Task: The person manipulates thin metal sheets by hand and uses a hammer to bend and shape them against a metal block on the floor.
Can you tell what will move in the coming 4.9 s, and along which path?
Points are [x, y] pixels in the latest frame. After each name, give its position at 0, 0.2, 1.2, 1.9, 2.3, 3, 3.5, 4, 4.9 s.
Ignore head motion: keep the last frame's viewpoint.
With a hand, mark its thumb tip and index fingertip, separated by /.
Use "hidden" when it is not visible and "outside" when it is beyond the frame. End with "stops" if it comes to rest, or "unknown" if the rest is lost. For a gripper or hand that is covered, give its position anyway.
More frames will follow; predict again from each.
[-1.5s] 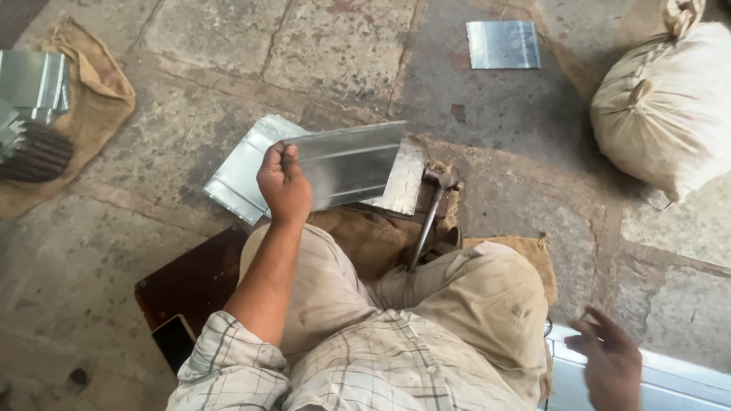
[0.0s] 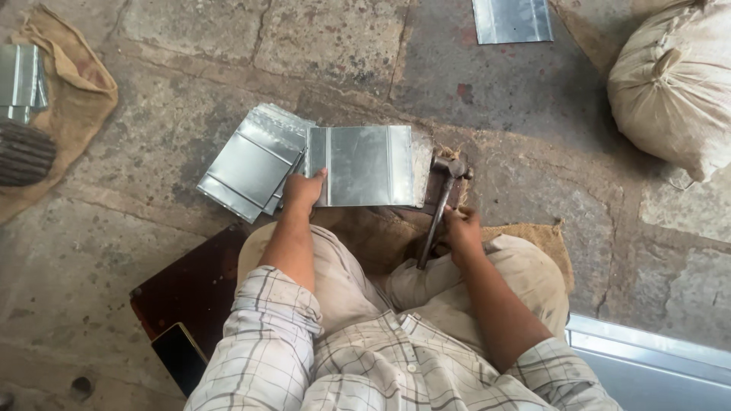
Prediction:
ridged galvanized metal sheet: [360, 166] [360, 166] [363, 151] [367, 151] [369, 153] [369, 154] [367, 156] [367, 157] [371, 165]
ball-peen hammer: [443, 199] [445, 199] [419, 202] [462, 161] [518, 232] [441, 196] [590, 248] [567, 186] [493, 208]
left hand: [327, 167]/[307, 180] [329, 165]/[314, 173] [341, 150]/[309, 159] [344, 152]/[311, 160] [345, 152]/[311, 158] [345, 153]/[313, 162] [345, 154]/[314, 162] [344, 156]/[305, 150] [345, 156]/[308, 148]
right hand: [446, 204]/[455, 205] [439, 208]/[443, 213] [439, 242]/[444, 234] [470, 208]/[469, 210] [465, 227]/[463, 216] [446, 232]/[443, 231] [563, 263]/[533, 229] [545, 220]/[506, 211] [466, 216]/[452, 210]

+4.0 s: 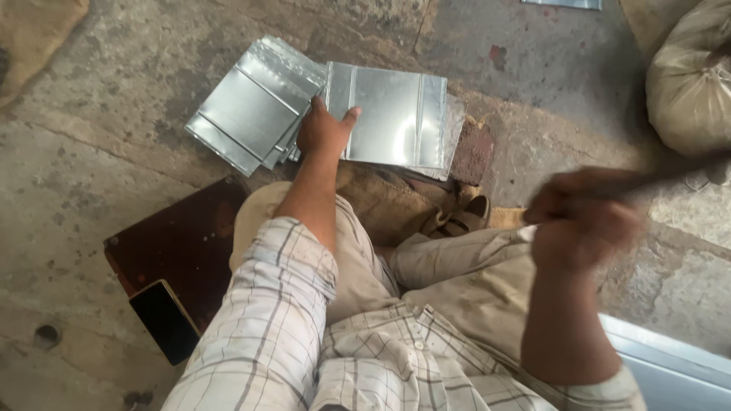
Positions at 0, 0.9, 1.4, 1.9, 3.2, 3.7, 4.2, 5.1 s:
ball-peen hammer: [657, 177] [535, 191] [657, 219] [557, 102] [533, 88] [450, 138] [538, 160] [479, 113]
right hand: [608, 212]/[557, 197] [499, 195]/[481, 187] [660, 249]/[631, 195] [564, 160]/[537, 164] [524, 154]/[508, 169] [462, 164]/[459, 177] [512, 169]/[494, 165] [482, 146]/[475, 165]

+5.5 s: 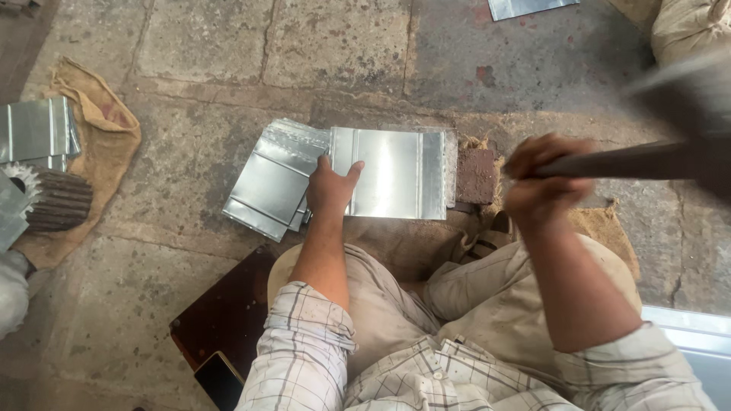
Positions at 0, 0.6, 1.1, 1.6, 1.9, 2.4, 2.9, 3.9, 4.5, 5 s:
ridged galvanized metal sheet: [387, 174] [387, 174] [384, 174] [402, 151] [405, 146] [403, 146] [406, 170] [381, 160] [377, 154] [380, 152]
ball-peen hammer: [640, 162] [545, 105] [479, 180] [486, 194] [486, 198] [486, 192] [486, 196] [615, 150] [458, 200] [670, 275]
left hand: [363, 166]/[328, 162] [363, 166]/[329, 161] [343, 161]/[324, 162] [367, 208]/[353, 226] [369, 176]/[361, 195] [366, 189]/[350, 178] [358, 179]/[343, 189] [337, 151]/[329, 158] [351, 154]/[319, 155] [351, 153]/[321, 153]
right hand: [568, 192]/[543, 167] [515, 156]/[499, 159] [485, 202]/[483, 217] [476, 214]/[482, 224] [476, 213]/[477, 218] [471, 213]/[476, 217] [472, 212]/[478, 216] [570, 191]/[580, 185] [488, 226]/[493, 217] [567, 223]/[555, 225]

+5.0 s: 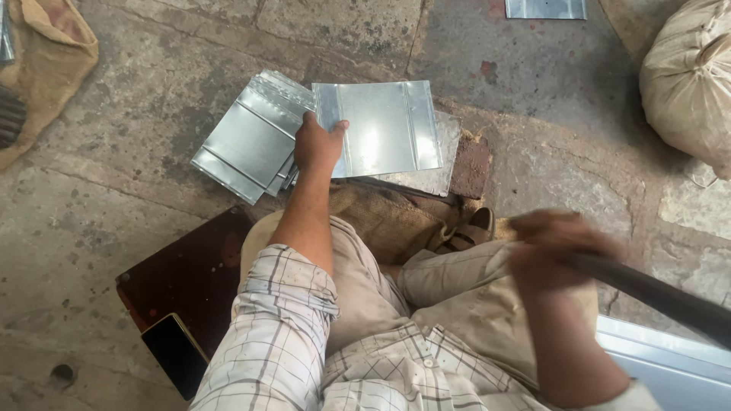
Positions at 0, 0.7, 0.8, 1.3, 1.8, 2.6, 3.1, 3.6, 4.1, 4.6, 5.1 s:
ridged galvanized metal sheet: [376, 128] [378, 130] [377, 129] [384, 132] [383, 134] [384, 135] [385, 136] [387, 141] [388, 143] [389, 152] [388, 154]
ball-peen hammer: [645, 288] [661, 284] [444, 188] [687, 275] [713, 201] [706, 262] [621, 119] [466, 156] [499, 172] [701, 252] [662, 112]
left hand: [346, 123]/[312, 117] [347, 124]/[314, 120] [348, 123]/[314, 118] [352, 126]/[319, 117] [351, 126]/[319, 116] [352, 127]/[319, 118] [352, 127]/[320, 114] [352, 130]/[322, 118] [353, 131]/[323, 118] [356, 138]/[325, 119] [355, 141]/[325, 121]
right hand: [560, 227]/[547, 227] [556, 218]/[554, 212] [466, 222]/[470, 213] [590, 209]/[577, 207] [646, 193]/[636, 188] [657, 219]/[638, 210] [558, 183]/[556, 185] [476, 208]/[478, 204] [510, 196]/[524, 183] [627, 202]/[640, 204] [578, 174]/[583, 175]

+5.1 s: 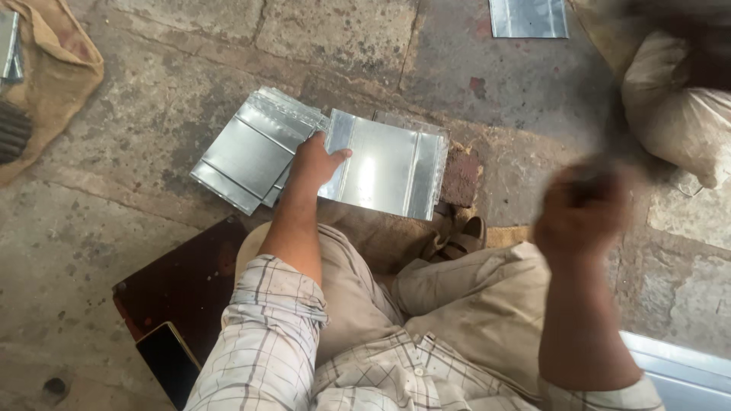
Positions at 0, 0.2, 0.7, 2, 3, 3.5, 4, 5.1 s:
ridged galvanized metal sheet: [382, 166] [381, 165] [381, 165] [379, 168] [378, 167] [377, 167] [375, 176] [388, 145]
ball-peen hammer: [634, 120] [665, 256] [677, 182] [653, 163] [443, 168] [533, 149] [469, 194] [462, 201]
left hand: [349, 153]/[320, 134] [350, 152]/[321, 134] [349, 152]/[319, 132] [349, 154]/[327, 142] [348, 152]/[329, 142] [346, 152]/[332, 143] [333, 143]/[324, 145] [330, 168]/[335, 153]
right hand: [560, 180]/[564, 180] [583, 202]/[573, 202] [587, 176]/[595, 190] [572, 162]/[575, 171] [457, 204]/[465, 193] [491, 174]/[497, 170] [466, 220]/[461, 222] [455, 203]/[448, 212]

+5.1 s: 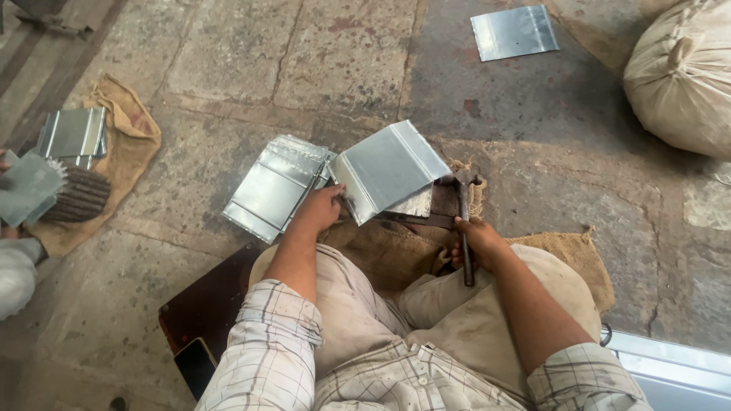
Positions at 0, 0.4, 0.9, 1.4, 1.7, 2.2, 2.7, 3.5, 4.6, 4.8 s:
ridged galvanized metal sheet: [388, 170] [390, 172] [365, 165] [375, 168] [375, 166] [379, 166] [377, 169] [379, 173] stops
ball-peen hammer: [465, 215] [470, 215] [484, 197] [562, 215] [499, 158] [440, 210] [471, 209] [429, 206] [473, 211] [451, 177]
left hand: [337, 196]/[341, 183] [357, 186]/[351, 193] [337, 162]/[312, 171] [351, 160]/[324, 171] [353, 159]/[323, 168] [354, 158]/[324, 166] [351, 160]/[326, 169] [355, 165]/[323, 165] [356, 166]/[329, 169] [355, 166]/[329, 167]
right hand: [458, 217]/[454, 227] [466, 218]/[463, 226] [483, 212]/[489, 200] [524, 214]/[531, 213] [509, 201]/[514, 200] [452, 225]/[457, 218] [462, 219]/[465, 209] [442, 224]/[448, 211] [462, 218]/[464, 203] [462, 208]/[464, 202]

